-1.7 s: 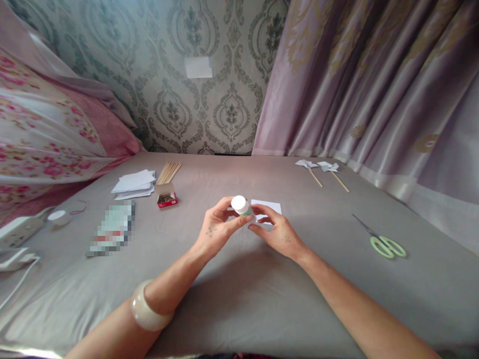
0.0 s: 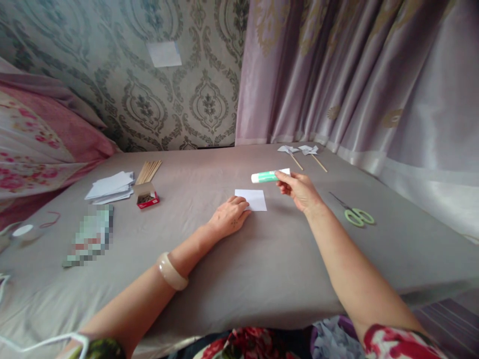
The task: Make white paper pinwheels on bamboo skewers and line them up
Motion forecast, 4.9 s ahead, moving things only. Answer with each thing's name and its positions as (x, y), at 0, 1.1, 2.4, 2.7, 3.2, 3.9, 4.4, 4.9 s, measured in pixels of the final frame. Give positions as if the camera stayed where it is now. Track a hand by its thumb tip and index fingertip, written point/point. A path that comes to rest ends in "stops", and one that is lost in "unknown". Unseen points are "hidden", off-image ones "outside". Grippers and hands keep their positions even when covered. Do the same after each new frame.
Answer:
green and white glue stick: (270, 177) (251, 184) stops
left hand: (250, 212)/(251, 212) (256, 218)/(247, 218) stops
right hand: (273, 173)/(276, 177) (246, 181)/(252, 183) (247, 185)/(252, 187) stops

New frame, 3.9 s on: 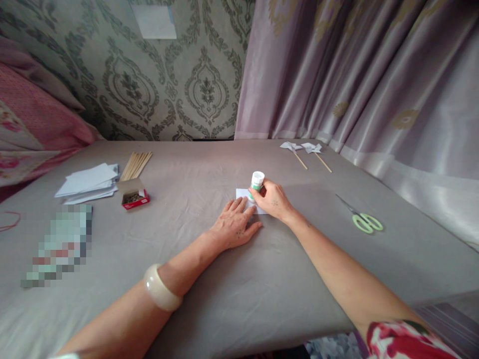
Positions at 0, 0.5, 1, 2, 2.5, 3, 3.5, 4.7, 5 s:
green and white glue stick: (255, 186) (257, 186) (257, 187) (255, 187) (255, 187) (255, 187) (255, 186) (280, 168) (283, 157)
left hand: (261, 225)/(255, 212) (261, 226)/(255, 211) (262, 226)/(255, 211) (262, 225)/(256, 212) (262, 226)/(256, 212) (262, 226)/(256, 211) (262, 226)/(256, 211) (261, 226)/(257, 210) (255, 200)/(251, 194)
right hand: (250, 189)/(254, 191) (252, 189)/(256, 190) (252, 190)/(256, 191) (250, 190)/(255, 192) (251, 189)/(255, 190) (251, 190)/(255, 191) (251, 190)/(255, 191) (278, 165)/(278, 163) (293, 154)/(292, 154)

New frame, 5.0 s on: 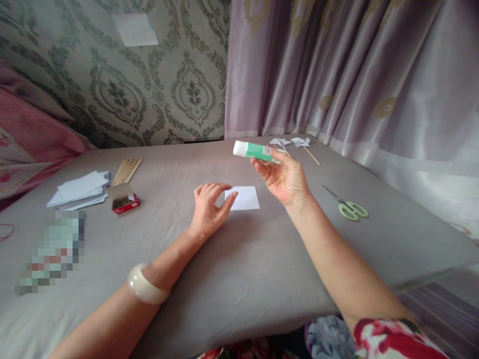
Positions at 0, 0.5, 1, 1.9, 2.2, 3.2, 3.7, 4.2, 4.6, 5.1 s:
green and white glue stick: (260, 153) (243, 151) (211, 168) (136, 185) (142, 189) (146, 190) stops
left hand: (237, 196)/(235, 191) (250, 162)/(246, 150) (222, 176)/(218, 173) (144, 188)/(138, 184) (150, 192)/(142, 189) (155, 191)/(146, 192) (155, 192)/(145, 193) unknown
right hand: (268, 150)/(268, 150) (262, 146)/(253, 153) (242, 182)/(239, 189) (263, 191)/(260, 191) (258, 192)/(258, 195) (254, 199)/(251, 200) (248, 210)/(247, 206) (248, 209)/(250, 212) (253, 207)/(253, 213) (254, 206)/(252, 211)

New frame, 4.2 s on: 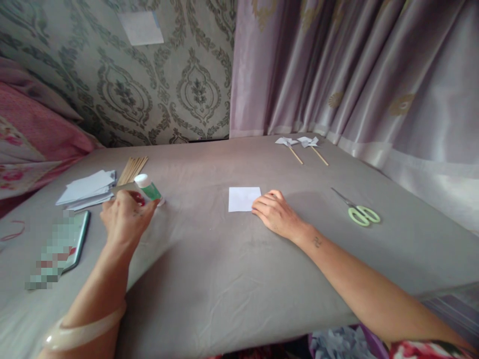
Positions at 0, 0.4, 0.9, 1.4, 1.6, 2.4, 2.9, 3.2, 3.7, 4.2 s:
right hand: (252, 211)/(254, 215) (258, 209)/(258, 215) (259, 209)/(257, 214) (249, 218)/(250, 219) (247, 218)/(247, 220) (247, 210)/(246, 208) stops

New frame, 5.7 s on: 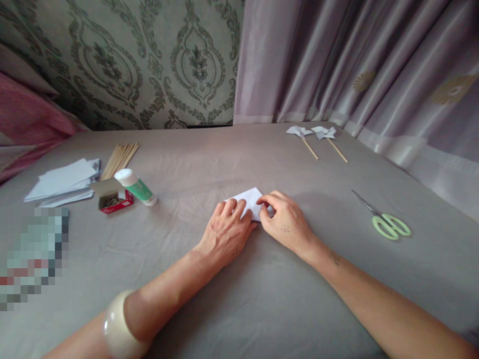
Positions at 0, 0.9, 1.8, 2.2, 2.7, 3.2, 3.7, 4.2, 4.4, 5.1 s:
white paper square: (246, 205) (245, 205) (257, 204) (250, 211) (249, 208) stops
left hand: (255, 224)/(249, 217) (253, 227)/(247, 232) (252, 229)/(247, 232) (253, 229)/(258, 224) (243, 221)/(250, 220) (242, 217)/(247, 215) (243, 221)/(250, 221) (247, 229)/(254, 225) (250, 231)/(253, 229) (250, 232)/(252, 229)
right hand: (265, 208)/(256, 206) (257, 208)/(250, 212) (281, 200)/(279, 199) (269, 210)/(267, 210) (267, 222)/(260, 212) (272, 223)/(258, 218) (267, 223)/(265, 228) (261, 228)/(258, 230) (260, 227)/(257, 231) (258, 215)/(254, 218)

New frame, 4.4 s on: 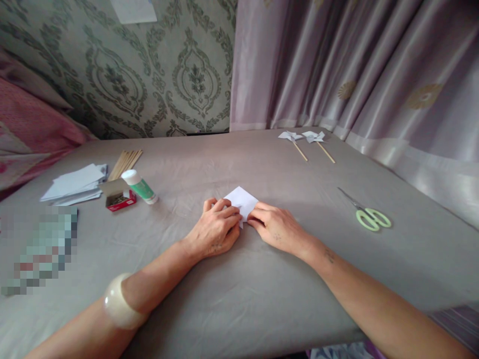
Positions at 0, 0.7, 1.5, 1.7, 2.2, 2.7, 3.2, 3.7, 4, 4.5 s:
right hand: (250, 221)/(248, 225) (249, 211)/(245, 213) (247, 208)/(246, 208) (247, 208)/(246, 208) (247, 208)/(244, 207) (246, 208)/(241, 208) (246, 208)/(240, 209) (248, 211)/(242, 214) (247, 212)/(242, 216) (251, 207)/(241, 208)

